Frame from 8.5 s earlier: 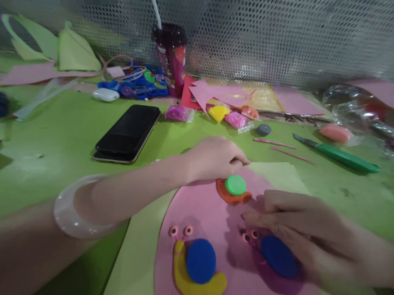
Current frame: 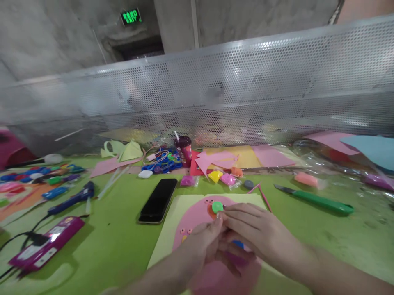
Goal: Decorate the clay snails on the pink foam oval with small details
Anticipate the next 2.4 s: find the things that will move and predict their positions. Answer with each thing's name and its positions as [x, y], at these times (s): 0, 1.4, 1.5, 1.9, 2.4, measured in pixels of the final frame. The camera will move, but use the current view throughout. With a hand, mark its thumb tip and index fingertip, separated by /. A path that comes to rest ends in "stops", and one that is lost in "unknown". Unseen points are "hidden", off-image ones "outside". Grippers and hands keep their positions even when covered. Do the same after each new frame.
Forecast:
magenta clay packet: [188, 181] [238, 207] [240, 205] [241, 218] [230, 217]
left hand: [226, 213]/[250, 237] [238, 212]/[242, 202] [237, 210]/[241, 202] [243, 219]/[243, 204] [233, 203]/[230, 204]
right hand: [234, 227]/[224, 221] [242, 200]/[250, 215] [243, 199]/[251, 213] [245, 216]/[253, 225] [240, 225]/[249, 234]

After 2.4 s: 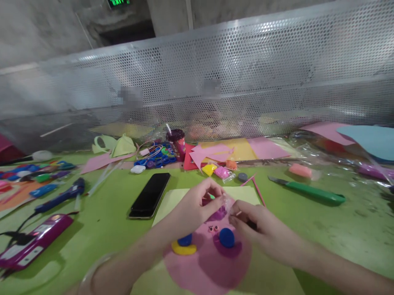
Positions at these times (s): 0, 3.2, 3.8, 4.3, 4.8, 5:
light green clay packet: hidden outside [231, 174] [233, 177] [214, 166] [214, 165]
left hand: [223, 197]/[220, 197] [201, 176]/[206, 167] [223, 188]/[226, 197] [225, 195]/[229, 209] [212, 178]/[218, 182] [213, 177]/[217, 183]
right hand: [230, 219]/[238, 228] [377, 117]/outside [242, 183]/[247, 194] [233, 200]/[239, 208] [261, 175]/[256, 176] [261, 189]/[270, 193]

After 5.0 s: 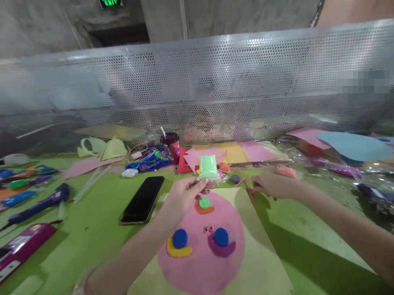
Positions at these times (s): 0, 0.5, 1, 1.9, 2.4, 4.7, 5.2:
light green clay packet: [209, 168] [215, 185] [222, 192] [228, 186] [224, 196] [214, 210] [214, 209]
pink sculpting tool: [249, 193] [249, 193] hidden hidden hidden [277, 227] [261, 224]
left hand: [208, 179]/[211, 184] [216, 187]/[214, 196] [225, 199]/[220, 212] [221, 206]/[219, 214] [232, 220]/[219, 186] [223, 230]/[218, 200] [225, 224]/[216, 203]
right hand: [252, 190]/[260, 193] [230, 186]/[235, 184] [236, 204]/[234, 208] [233, 201]/[239, 213] [237, 202]/[250, 210] [281, 227]/[261, 233] [252, 208]/[248, 224]

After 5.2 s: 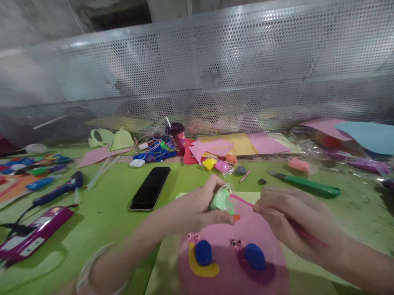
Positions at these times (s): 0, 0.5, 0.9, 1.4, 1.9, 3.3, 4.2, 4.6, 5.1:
light green clay packet: [222, 201] [221, 205] [219, 211] [221, 211] [220, 213] [221, 210] [223, 199] [226, 202] [221, 190]
pink sculpting tool: [277, 220] [279, 217] [274, 210] [268, 203] [250, 202] [255, 193] [240, 199] [240, 201] [249, 179]
left hand: [234, 217]/[223, 195] [233, 222]/[222, 202] [237, 246]/[228, 209] [234, 236]/[231, 206] [235, 234]/[230, 205] [229, 232]/[233, 210] [234, 213]/[230, 195] [225, 194]/[228, 193] [229, 196]/[222, 183]
right hand: [266, 202]/[261, 219] [261, 211]/[257, 217] [258, 200]/[261, 217] [260, 181]/[259, 210] [244, 178]/[251, 211] [244, 187]/[250, 205] [239, 191]/[250, 199] [239, 198]/[249, 197] [252, 173]/[262, 178]

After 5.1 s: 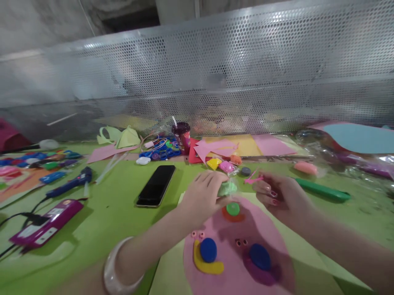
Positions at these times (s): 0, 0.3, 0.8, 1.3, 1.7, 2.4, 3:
light green clay packet: [227, 189] [226, 187] [233, 200] [234, 207] [232, 205] [206, 184] [209, 186]
pink sculpting tool: [255, 179] [247, 179] [250, 185] [254, 192] [245, 200] [243, 183] [259, 206]
left hand: [235, 195]/[228, 183] [233, 195]/[231, 177] [244, 208]/[248, 190] [245, 215]/[242, 204] [242, 214]/[241, 201] [209, 188]/[206, 180] [208, 189]/[207, 180]
right hand: [258, 174]/[270, 178] [258, 167]/[262, 178] [250, 175]/[261, 190] [243, 188]/[257, 202] [241, 192]/[258, 202] [246, 173]/[245, 184] [254, 190]/[254, 191]

